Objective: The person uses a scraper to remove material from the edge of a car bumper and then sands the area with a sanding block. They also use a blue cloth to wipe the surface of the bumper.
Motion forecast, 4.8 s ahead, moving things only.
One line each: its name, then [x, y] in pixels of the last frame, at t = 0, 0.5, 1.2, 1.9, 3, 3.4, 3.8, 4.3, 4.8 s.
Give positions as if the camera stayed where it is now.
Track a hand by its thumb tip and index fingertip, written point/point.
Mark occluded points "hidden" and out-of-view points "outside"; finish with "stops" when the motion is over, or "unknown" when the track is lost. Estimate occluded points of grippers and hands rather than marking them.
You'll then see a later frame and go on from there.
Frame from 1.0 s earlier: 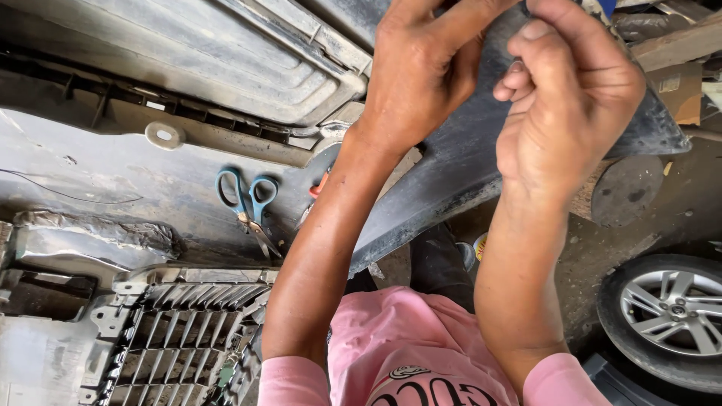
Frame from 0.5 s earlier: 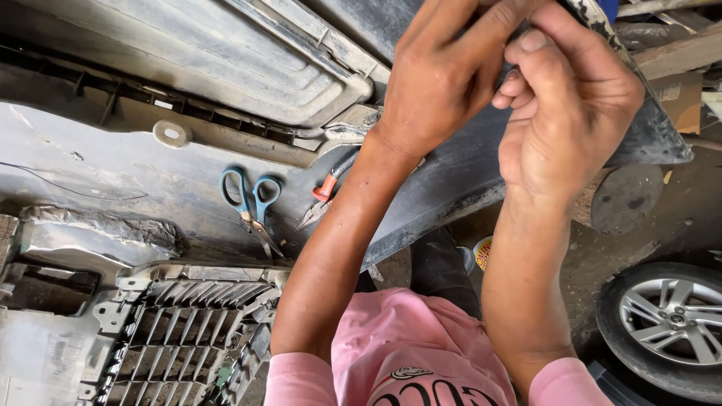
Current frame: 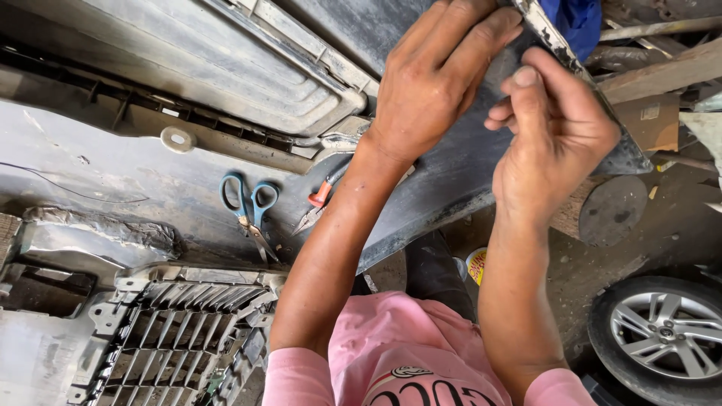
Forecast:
thin metal wire: hidden hidden hidden [522, 48] hidden hidden hidden outside outside
left hand: [504, 47]/[513, 6] [502, 38]/[505, 9] [483, 40]/[492, 20] [471, 42]/[485, 7] [475, 72]/[491, 38] [510, 77]/[497, 43] [539, 25]/[531, 7] outside outside
right hand: [523, 73]/[528, 53] [503, 35]/[507, 26] [520, 51]/[499, 91] [522, 77]/[515, 82] [523, 83]/[518, 83] [502, 93]/[500, 79] outside outside outside

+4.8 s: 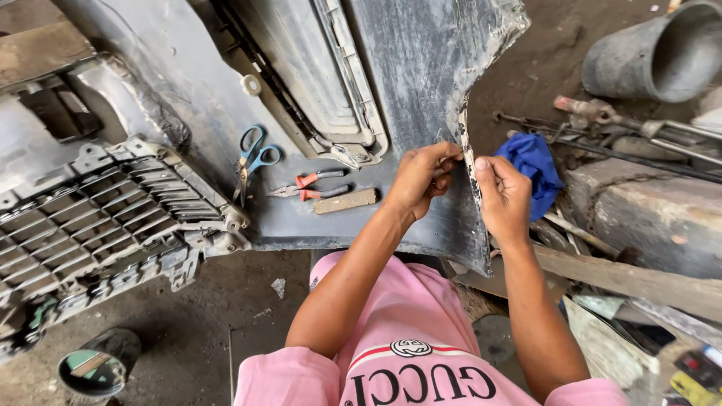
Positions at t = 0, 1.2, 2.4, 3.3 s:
thin metal wire: [467, 156] [422, 140] [409, 137] [417, 142]
left hand: [453, 152]/[454, 161] [406, 165]/[416, 152] [407, 165]/[413, 153] [433, 157]/[441, 161]
right hand: [479, 164]/[473, 168] [454, 169]/[453, 176] [436, 167]/[445, 153] [432, 168]/[441, 150]

